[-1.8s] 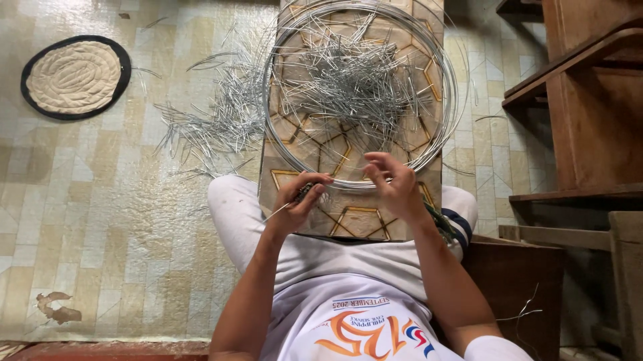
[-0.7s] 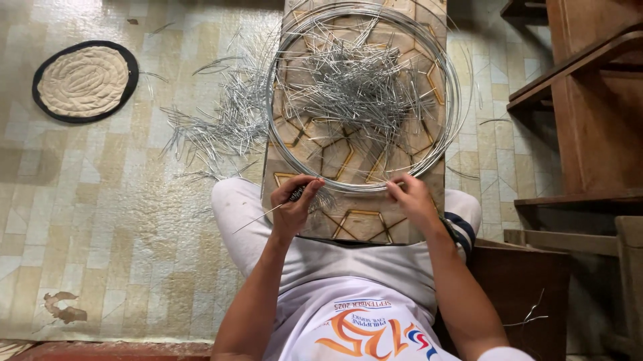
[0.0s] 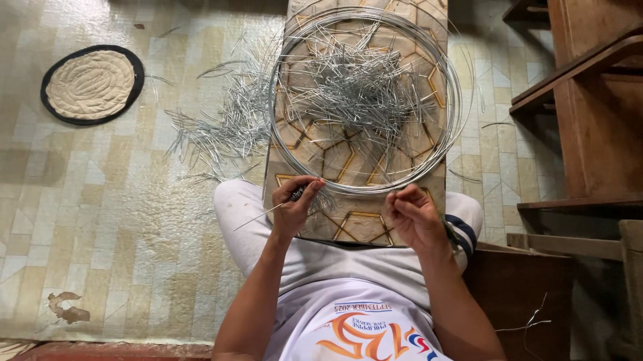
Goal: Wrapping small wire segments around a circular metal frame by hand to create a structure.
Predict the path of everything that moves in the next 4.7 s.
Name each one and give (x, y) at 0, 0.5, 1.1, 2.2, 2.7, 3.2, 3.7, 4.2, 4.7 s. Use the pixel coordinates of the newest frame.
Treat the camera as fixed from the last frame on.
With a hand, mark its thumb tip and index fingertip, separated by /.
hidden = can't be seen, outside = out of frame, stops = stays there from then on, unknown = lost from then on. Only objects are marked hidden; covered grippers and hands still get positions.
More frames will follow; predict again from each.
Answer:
wire strand threaded with a bundle of folded wire segments: (298, 194) (298, 193) (297, 193) (318, 196) (330, 222) (328, 206) (335, 216) (339, 228) (338, 223)
left hand: (318, 182)/(318, 180) (318, 182)/(317, 180) (319, 185)/(317, 175) (311, 191)/(325, 180) (348, 230)/(357, 207) (345, 194)/(348, 189) (357, 212)/(360, 202) (358, 228)/(365, 222) (355, 233)/(362, 215)
right hand: (398, 204)/(400, 195) (390, 198)/(393, 188) (373, 201)/(373, 194) (329, 184)/(324, 186) (354, 208)/(349, 210) (354, 182)/(347, 187) (361, 195)/(356, 197) (364, 212)/(359, 215) (358, 207)/(352, 209)

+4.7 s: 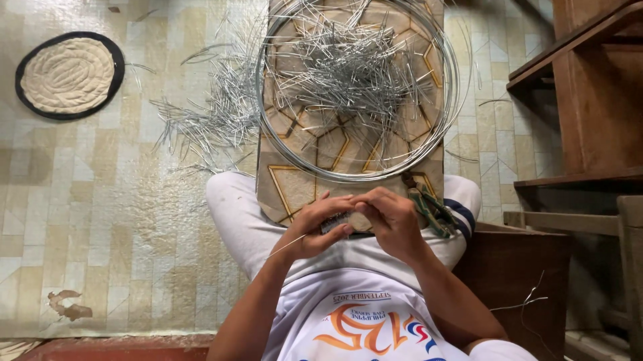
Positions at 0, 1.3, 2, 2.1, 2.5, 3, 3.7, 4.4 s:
wire strand threaded with a bundle of folded wire segments: (335, 219) (331, 202) (331, 203) (331, 201) (333, 199) stops
left hand: (353, 228)/(360, 209) (350, 202)/(353, 196) (351, 211)/(355, 196) (347, 205)/(353, 191) (349, 203)/(351, 187) (353, 200)/(355, 184) (349, 203)/(351, 187) (354, 206)/(357, 184)
right hand: (356, 201)/(349, 204) (365, 178)/(358, 181) (355, 193)/(346, 196) (353, 192)/(347, 193) (348, 191)/(349, 190) (351, 183)/(350, 188) (361, 172)/(355, 182) (358, 179)/(354, 184)

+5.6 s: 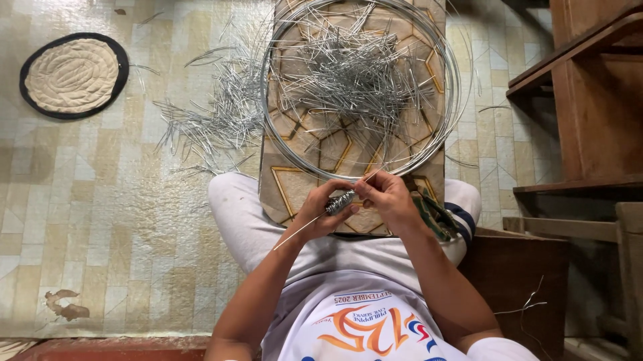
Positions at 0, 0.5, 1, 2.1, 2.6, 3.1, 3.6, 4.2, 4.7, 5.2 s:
wire strand threaded with a bundle of folded wire segments: (341, 202) (338, 203) (339, 203) (335, 202) (372, 205) (389, 208) (378, 206) (364, 204) (359, 205) (349, 200)
left hand: (357, 208)/(355, 187) (356, 206)/(353, 190) (356, 204)/(352, 190) (349, 204)/(351, 193) (382, 223)/(384, 194) (393, 214)/(400, 199) (384, 211)/(389, 196) (383, 206)/(386, 198) (381, 206)/(384, 199) (371, 202)/(375, 198)
right hand: (357, 182)/(358, 184) (363, 177)/(365, 176) (353, 186)/(358, 183) (359, 184)/(357, 187) (399, 189)/(396, 196) (421, 196)/(416, 203) (408, 192)/(406, 199) (391, 198)/(390, 194) (388, 189)/(385, 194) (432, 114)/(434, 100)

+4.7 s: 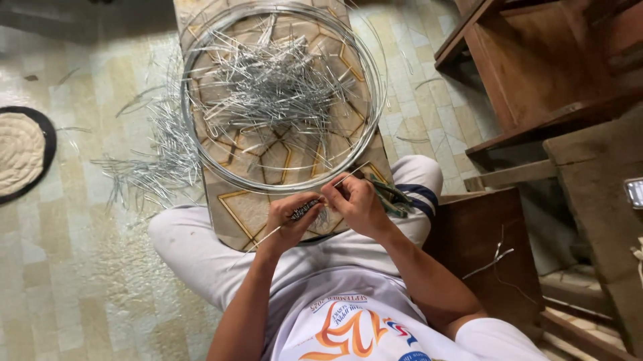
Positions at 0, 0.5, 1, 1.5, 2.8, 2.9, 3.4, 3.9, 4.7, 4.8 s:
wire strand threaded with a bundle of folded wire segments: (302, 210) (291, 208) (287, 204) (288, 204) (282, 202) (283, 202) (282, 195) (293, 202) stops
green-handled pliers: (388, 197) (388, 197) (388, 197) (388, 197) (388, 197) (388, 197) (388, 197) (367, 190) (389, 175) (389, 175)
left hand: (323, 205)/(325, 198) (313, 204)/(316, 199) (307, 199)/(310, 194) (307, 200)/(311, 195) (305, 202)/(305, 180) (302, 202)/(305, 180) (300, 195)/(304, 189) (310, 201)/(316, 197) stops
right hand: (325, 187)/(325, 192) (356, 105)/(355, 92) (355, 123)/(354, 115) (379, 150)/(383, 142) (318, 188)/(313, 184) (315, 188)/(312, 184) (310, 186)/(308, 179) (356, 204)/(372, 180) (388, 164)/(388, 173) (390, 158)/(390, 169)

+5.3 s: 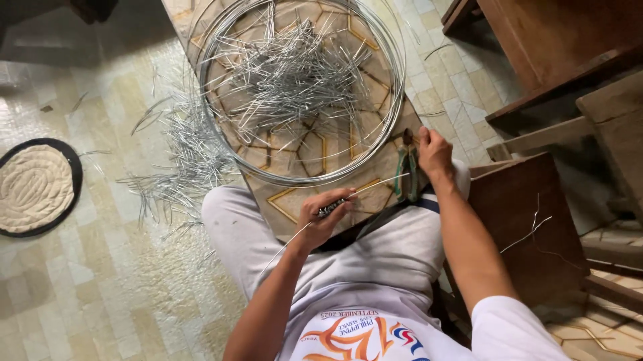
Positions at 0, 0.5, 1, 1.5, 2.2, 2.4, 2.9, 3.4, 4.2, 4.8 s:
wire strand threaded with a bundle of folded wire segments: (329, 209) (331, 207) (310, 200) (315, 198) (317, 196) (317, 196) (313, 196) (314, 198) (315, 201) (310, 201)
left hand: (349, 204)/(353, 197) (352, 203)/(356, 196) (328, 195)/(332, 189) (334, 193)/(338, 190) (335, 192)/(339, 188) (335, 193)/(338, 189) (332, 192)/(336, 188) (333, 195)/(335, 186) (335, 201)/(338, 187) (331, 198)/(332, 192)
right hand: (424, 129)/(424, 139) (439, 124)/(446, 117) (377, 144)/(378, 145) (394, 167)/(382, 158) (405, 171)/(391, 158) (396, 173)/(388, 156) (365, 178)/(361, 163) (348, 183)/(347, 174) (351, 183)/(348, 183) (342, 149)/(340, 144)

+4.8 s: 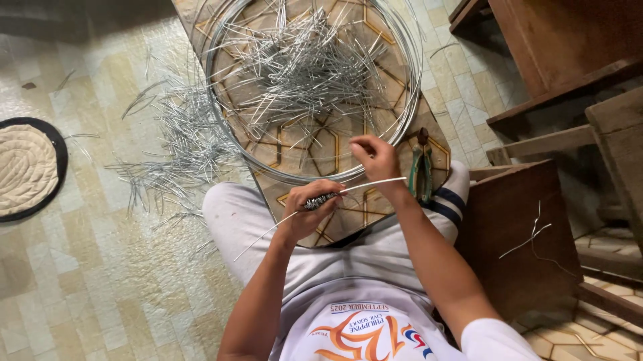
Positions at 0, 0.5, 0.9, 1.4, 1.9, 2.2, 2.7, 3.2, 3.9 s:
wire strand threaded with a bundle of folded wire segments: (320, 201) (316, 205) (315, 201) (314, 201) (314, 199) (314, 199) (316, 203) (321, 207) (326, 212)
short folded wire segment: hidden (309, 128) (333, 112) (346, 110) (401, 170) (399, 180) (372, 190) stops
left hand: (342, 198)/(343, 192) (338, 202)/(340, 196) (336, 200)/(340, 194) (337, 200)/(338, 194) (336, 197)/(339, 191) (338, 197)/(341, 191) (341, 201)/(343, 193) (344, 206)/(347, 194) (350, 213)/(351, 207)
right hand: (352, 146)/(350, 140) (305, 121)/(309, 120) (331, 107)/(333, 104) (344, 97)/(350, 95) (409, 169)/(411, 157) (402, 183)/(404, 168) (374, 193)/(372, 182) (377, 186)/(373, 185) (386, 188)/(372, 181)

